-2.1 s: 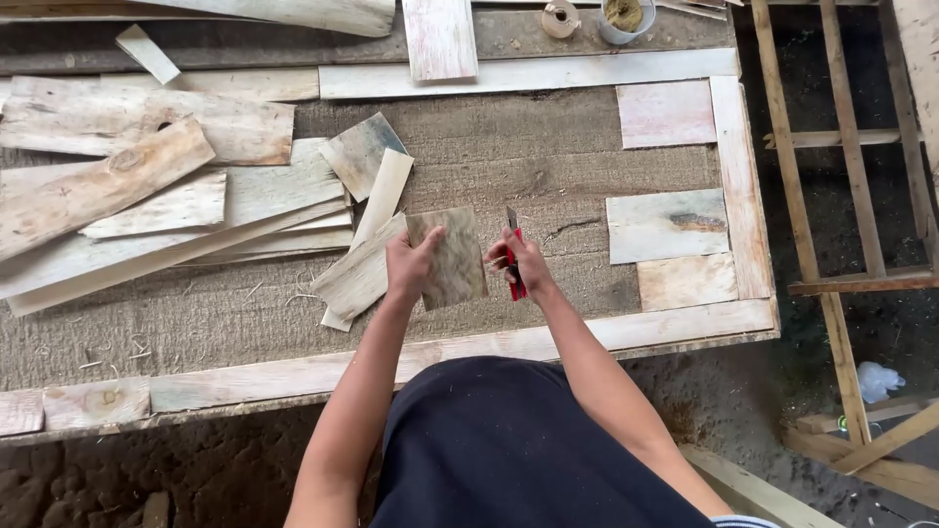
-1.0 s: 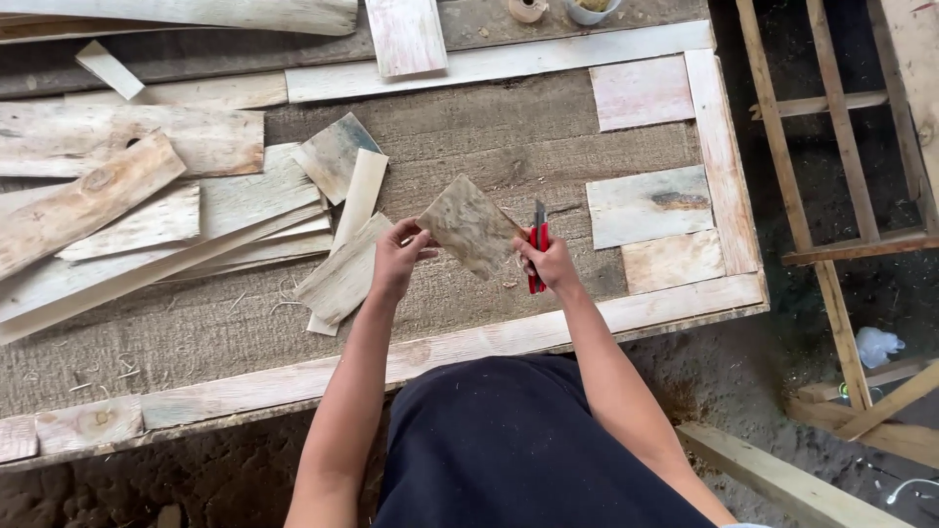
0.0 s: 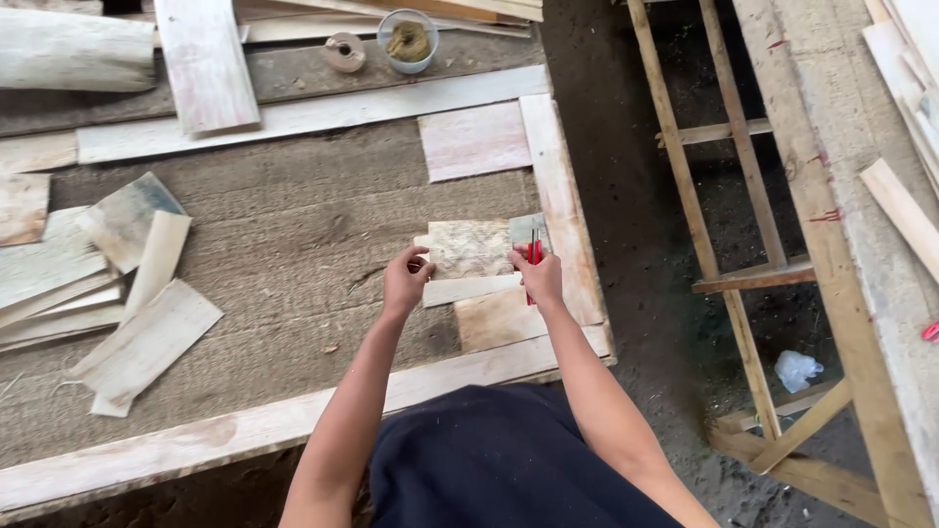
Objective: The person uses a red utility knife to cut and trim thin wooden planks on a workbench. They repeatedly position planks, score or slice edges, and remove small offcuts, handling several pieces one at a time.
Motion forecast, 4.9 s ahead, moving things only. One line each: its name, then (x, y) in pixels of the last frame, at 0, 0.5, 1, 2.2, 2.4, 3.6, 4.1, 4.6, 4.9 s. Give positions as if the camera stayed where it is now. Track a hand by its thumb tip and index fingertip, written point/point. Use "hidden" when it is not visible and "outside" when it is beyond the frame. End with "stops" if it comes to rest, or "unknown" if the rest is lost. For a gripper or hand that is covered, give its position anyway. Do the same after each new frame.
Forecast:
red utility knife: (533, 264) (554, 195) (558, 190) (554, 193) (554, 193) (574, 244) stops
small mottled wood piece: (469, 248) (503, 193) stops
wide plank with dark streak: (484, 282) (484, 282) (484, 282) (484, 282) (484, 282) (486, 258) stops
left hand: (433, 267)/(428, 251) (471, 220)/(466, 209) (473, 215)/(467, 204) (477, 219)/(464, 193) (477, 219)/(466, 193) (413, 272)/(403, 259) (420, 289)/(412, 273) (426, 293)/(420, 277) (428, 292)/(421, 276)
right hand: (507, 253)/(513, 248) (539, 200)/(538, 195) (541, 195)/(539, 189) (538, 200)/(539, 195) (538, 200)/(539, 196) (558, 249)/(563, 251) stops

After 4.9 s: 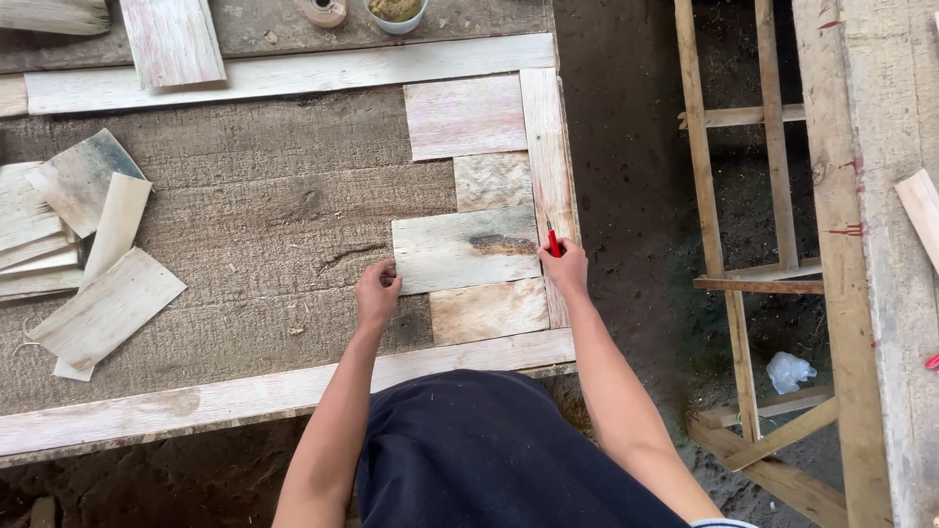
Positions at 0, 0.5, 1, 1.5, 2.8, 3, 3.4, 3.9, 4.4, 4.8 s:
red utility knife: (553, 246) (553, 246) (553, 246) (553, 245) (550, 270) (561, 268) (539, 276) (478, 278) (411, 286) (398, 279)
wide plank with dark streak: (465, 251) (465, 251) (466, 250) (466, 250) (465, 247) (469, 246) (450, 250) (386, 251) (323, 266) (323, 266)
left hand: (400, 279)/(394, 261) (400, 279)/(394, 261) (401, 279)/(394, 260) (402, 279)/(395, 261) (401, 268)/(397, 256) (399, 270)/(394, 255) (373, 263)/(370, 247) (308, 272)/(305, 254) (235, 282)/(233, 261) (147, 313)/(113, 281)
right hand: (536, 252)/(541, 249) (537, 251)/(541, 249) (537, 252)/(540, 248) (537, 251)/(541, 247) (534, 273)/(535, 264) (541, 264)/(551, 253) (518, 271)/(529, 260) (461, 267)/(466, 260) (391, 281)/(398, 278) (373, 292)/(400, 272)

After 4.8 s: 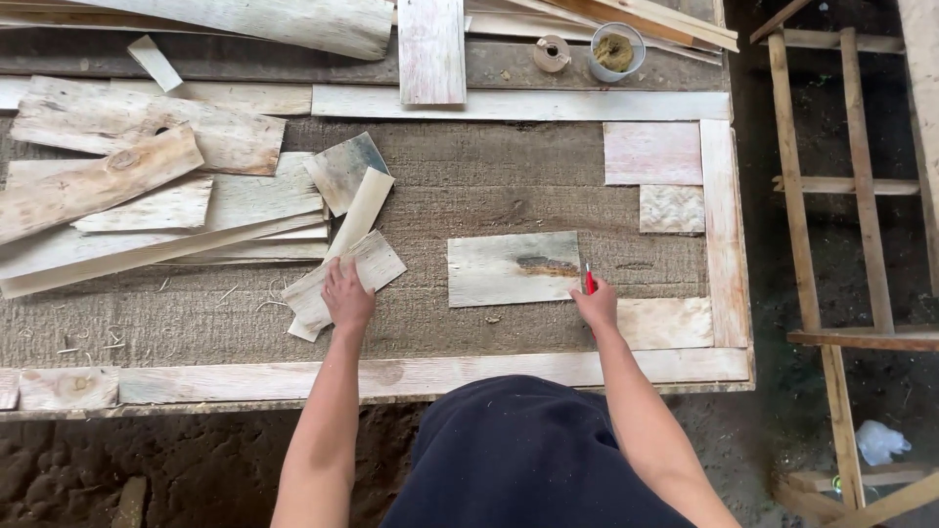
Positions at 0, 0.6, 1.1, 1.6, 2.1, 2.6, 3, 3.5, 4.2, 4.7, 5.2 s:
red utility knife: (590, 285) (579, 289) (568, 292) (569, 296) (564, 294) (572, 290) (582, 263) (586, 265) (585, 264) (579, 261) (466, 272)
pale rectangular plank: (345, 280) (352, 283) (307, 202) stops
narrow pale wood strip: (348, 239) (344, 247) (349, 250) (362, 261) (425, 274) (427, 271) stops
left hand: (372, 291)/(353, 259) (348, 269)/(341, 268) (304, 225)/(288, 223) (365, 266)/(356, 259) (430, 282)/(419, 269) (433, 284)/(418, 269) (442, 278)/(418, 245) (446, 280)/(428, 242) (446, 281)/(434, 242) stops
right hand: (569, 293)/(587, 279) (551, 301)/(582, 289) (535, 304)/(573, 289) (539, 307)/(573, 299) (534, 303)/(568, 292) (547, 290)/(573, 283) (562, 259)/(578, 260) (564, 261)/(582, 256) (564, 263)/(583, 257) (553, 265)/(565, 266) (461, 286)/(462, 292)

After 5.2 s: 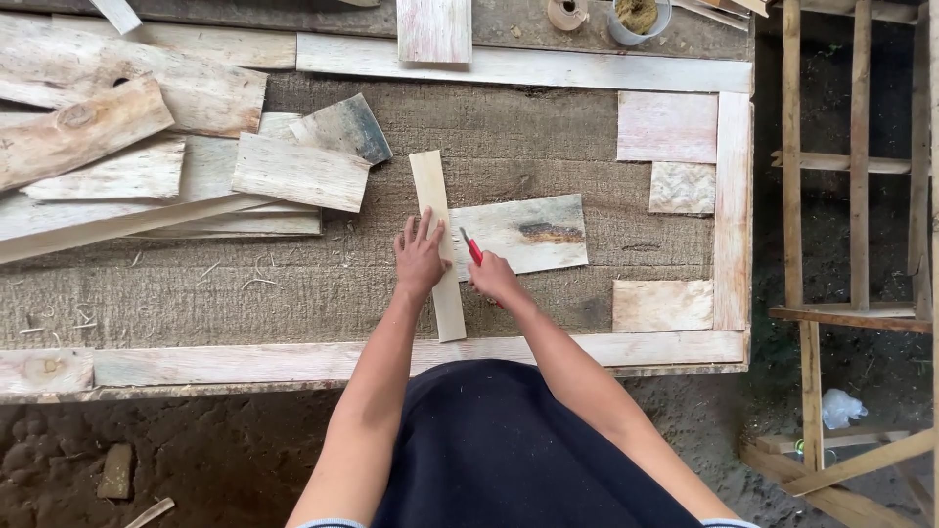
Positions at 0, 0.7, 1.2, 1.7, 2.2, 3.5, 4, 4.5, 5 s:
red utility knife: (474, 252) (480, 276) (482, 276) (482, 276) (478, 275) (454, 234) (454, 232) (456, 234) (463, 271)
right hand: (469, 267)/(469, 273) (464, 294)/(473, 287) (466, 293)/(475, 285) (465, 296)/(474, 288) (464, 294)/(474, 287) (447, 249)/(458, 249) (444, 249)/(457, 249) (449, 248)/(460, 248) (460, 287)/(468, 286)

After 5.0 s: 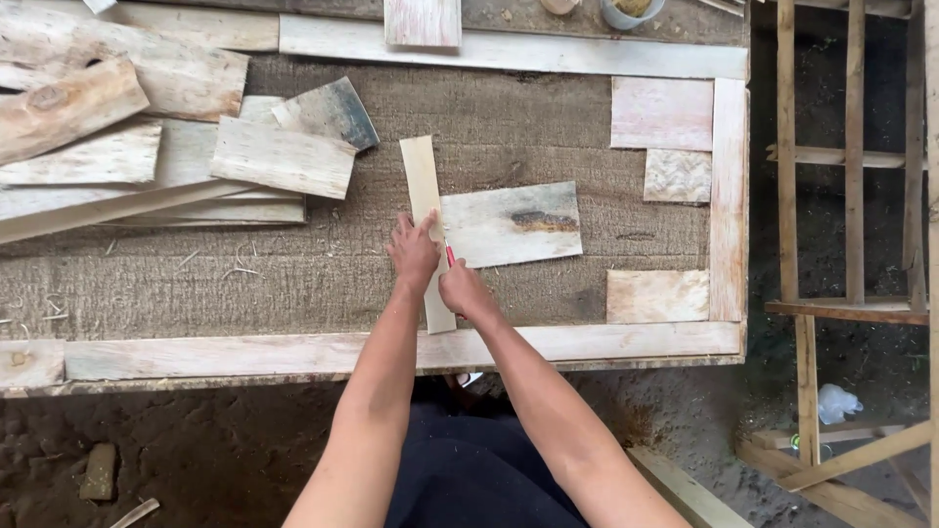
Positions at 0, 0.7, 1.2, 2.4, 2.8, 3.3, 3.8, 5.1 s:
red utility knife: (450, 260) (459, 253) (446, 217) (457, 276) (449, 219) (441, 214) (446, 235) (457, 237)
right hand: (447, 275)/(456, 275) (460, 263)/(462, 270) (442, 230)/(450, 235) (451, 292)/(458, 303) (448, 233)/(452, 238) (437, 227)/(443, 232) (442, 247)/(448, 256) (458, 249)/(462, 256)

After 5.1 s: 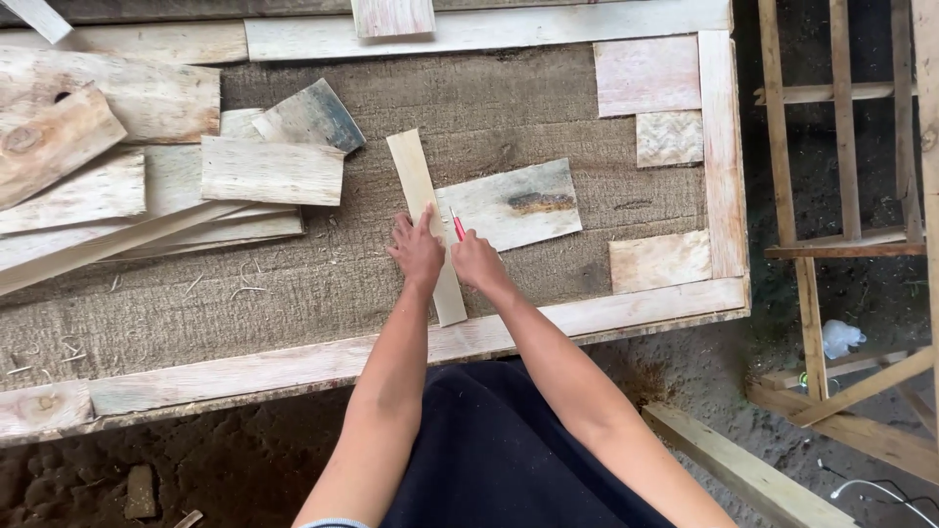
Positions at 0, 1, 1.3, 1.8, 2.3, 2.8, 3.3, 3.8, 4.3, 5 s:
red utility knife: (459, 230) (439, 207) (438, 207) (439, 206) (450, 239) (465, 282) (508, 284) (513, 282) (532, 283) (542, 236)
wide plank with dark streak: (506, 207) (506, 207) (506, 207) (506, 207) (506, 207) (506, 207) (506, 207) (510, 211) (503, 199) (417, 192)
narrow pale wood strip: (428, 227) (426, 226) (425, 225) (426, 225) (427, 228) (428, 225) (406, 219) (353, 232) stops
left hand: (439, 239)/(429, 208) (429, 234)/(431, 209) (427, 234)/(431, 208) (429, 232)/(431, 208) (437, 239)/(429, 208) (438, 237)/(428, 205) (417, 242)/(394, 199) (462, 225)/(454, 178) (456, 202)/(451, 190) (482, 268)/(474, 252)
right hand: (462, 242)/(466, 248) (430, 220)/(440, 232) (431, 216)/(441, 227) (437, 218)/(445, 224) (447, 252)/(456, 259) (460, 298)/(464, 308) (495, 280)/(493, 284) (501, 280)/(494, 283) (510, 276)/(511, 281) (513, 223)/(515, 220)

